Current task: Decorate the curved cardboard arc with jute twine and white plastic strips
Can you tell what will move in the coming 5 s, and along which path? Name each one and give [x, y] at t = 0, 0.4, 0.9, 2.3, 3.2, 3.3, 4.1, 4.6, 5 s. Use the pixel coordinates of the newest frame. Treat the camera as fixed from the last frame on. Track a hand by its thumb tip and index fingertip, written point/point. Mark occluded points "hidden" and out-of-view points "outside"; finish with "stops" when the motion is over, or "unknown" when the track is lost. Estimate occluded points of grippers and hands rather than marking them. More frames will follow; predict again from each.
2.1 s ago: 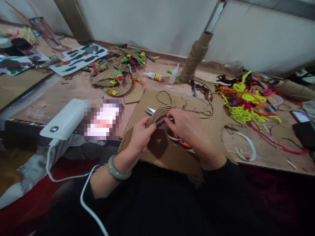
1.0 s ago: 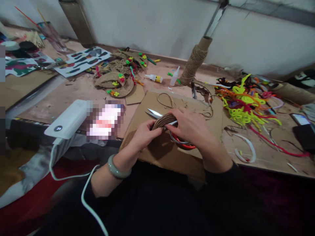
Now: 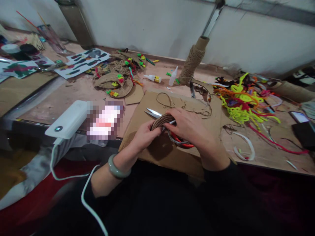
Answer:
twine-covered cardboard arc: [162, 121] [162, 121] [161, 124] [164, 122] [162, 121] [162, 121] [164, 124] [166, 125] [167, 126]
thin white tape roll: [181, 137] [181, 135] [179, 138] [186, 141] [181, 140] [181, 140] [186, 143] [187, 145] [188, 145]
left hand: [162, 129]/[163, 129] [161, 134]/[165, 125] [164, 132]/[164, 127] [162, 130]/[162, 125] [161, 131]/[161, 128] [161, 131]/[161, 129] [167, 133]/[167, 128] [169, 133]/[167, 131] [170, 134]/[168, 133]
right hand: [166, 123]/[166, 116] [168, 122]/[168, 115] [164, 126]/[164, 119] [179, 131]/[179, 134] [172, 123]/[177, 123] [173, 123]/[177, 119] [175, 126]/[176, 123] [175, 128]/[177, 124] [174, 129]/[177, 126]

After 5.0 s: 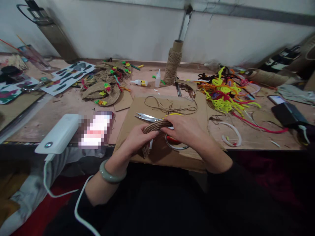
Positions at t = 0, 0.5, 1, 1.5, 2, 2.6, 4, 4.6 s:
twine-covered cardboard arc: [155, 126] [152, 124] [154, 126] [155, 125] [155, 122] [158, 121] [162, 121] [163, 123]
thin white tape roll: [177, 141] [174, 138] [175, 144] [176, 144] [174, 140] [178, 140] [177, 142] [177, 147]
left hand: [158, 133]/[157, 132] [154, 130]/[154, 128] [155, 133]/[156, 131] [155, 132]/[155, 129] [154, 130]/[152, 127] [154, 129]/[154, 126] [158, 130]/[155, 128] [159, 132]/[158, 130]
right hand: [162, 128]/[165, 124] [171, 130]/[162, 127] [171, 135]/[165, 133] [175, 137]/[164, 131] [173, 130]/[170, 128] [175, 127]/[175, 117] [176, 132]/[174, 130] [173, 131]/[171, 130]

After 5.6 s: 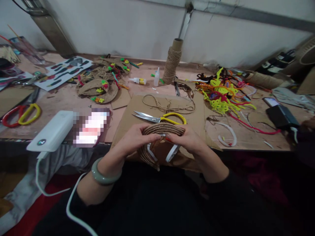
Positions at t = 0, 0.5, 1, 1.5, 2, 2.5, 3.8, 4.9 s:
twine-covered cardboard arc: [157, 130] [148, 133] [144, 151] [145, 153] [147, 151] [149, 148] [147, 150] [146, 150]
thin white tape roll: [172, 152] [170, 144] [168, 146] [166, 145] [164, 145] [166, 143] [208, 114] [202, 112]
left hand: [161, 136]/[158, 137] [158, 132]/[158, 132] [160, 137]/[159, 137] [159, 134]/[159, 130] [160, 132]/[159, 129] [160, 130]/[160, 128] [152, 125]/[149, 123] [153, 125]/[149, 124]
right hand: [164, 138]/[164, 135] [164, 135]/[167, 137] [160, 136]/[162, 140] [160, 131]/[160, 135] [162, 130]/[161, 132] [162, 127]/[163, 130] [211, 107]/[208, 104] [214, 102]/[212, 100]

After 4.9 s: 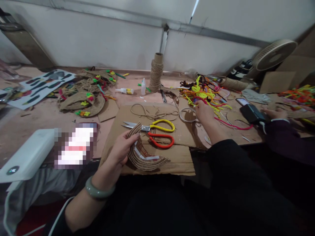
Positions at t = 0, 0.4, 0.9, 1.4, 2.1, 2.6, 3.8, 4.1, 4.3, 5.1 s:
twine-covered cardboard arc: [138, 161] [137, 161] [138, 162] [137, 162] [139, 161] [137, 160] [140, 161] [141, 159] [140, 159] [137, 145]
thin white tape roll: [188, 115] [189, 117] [197, 120] [193, 120] [197, 113] [185, 122] stops
right hand: [197, 107]/[195, 104] [193, 108]/[194, 107] [192, 104]/[190, 100] [195, 105]/[194, 101] [197, 107]/[195, 106] [182, 113]/[180, 112] [140, 135]/[142, 135] [140, 138]/[141, 135] [140, 139]/[139, 134] [145, 130]/[146, 125]

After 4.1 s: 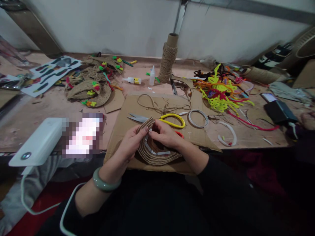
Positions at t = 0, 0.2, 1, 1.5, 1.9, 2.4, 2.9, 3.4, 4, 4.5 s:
twine-covered cardboard arc: [147, 155] [146, 155] [144, 140] [145, 136] [145, 135] [140, 126] [141, 125] [142, 123] [137, 122] [134, 119]
left hand: [150, 128]/[151, 128] [149, 127]/[150, 125] [152, 131]/[152, 127] [153, 133]/[152, 129] [152, 133]/[152, 130] [149, 129]/[148, 125] [150, 130]/[149, 126] [150, 129]/[149, 126] [148, 129]/[146, 125] [147, 127]/[145, 122]
right hand: [147, 133]/[148, 130] [147, 134]/[146, 128] [152, 125]/[153, 120] [152, 125]/[154, 120] [150, 127]/[151, 125] [150, 126]/[152, 126] [149, 133]/[148, 130] [150, 131]/[148, 128] [150, 132]/[152, 134] [152, 129]/[151, 134]

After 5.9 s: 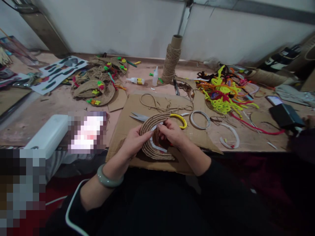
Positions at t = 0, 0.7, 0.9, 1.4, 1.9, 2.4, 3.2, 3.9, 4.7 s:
twine-covered cardboard arc: [145, 136] [141, 138] [140, 140] [142, 143] [153, 145] [153, 149] [155, 150] [152, 149] [152, 147]
left hand: [155, 131]/[155, 128] [151, 130]/[152, 126] [150, 127]/[149, 123] [152, 130]/[151, 128] [152, 128]/[148, 127] [152, 129]/[150, 130] [151, 129]/[149, 129] [147, 126]/[145, 126] [152, 129]/[149, 128]
right hand: [154, 125]/[158, 127] [158, 121]/[160, 127] [163, 119]/[160, 125] [157, 130]/[151, 122] [160, 128]/[157, 122] [148, 133]/[151, 125] [153, 128]/[150, 131] [158, 122]/[156, 126] [156, 126]/[155, 118]

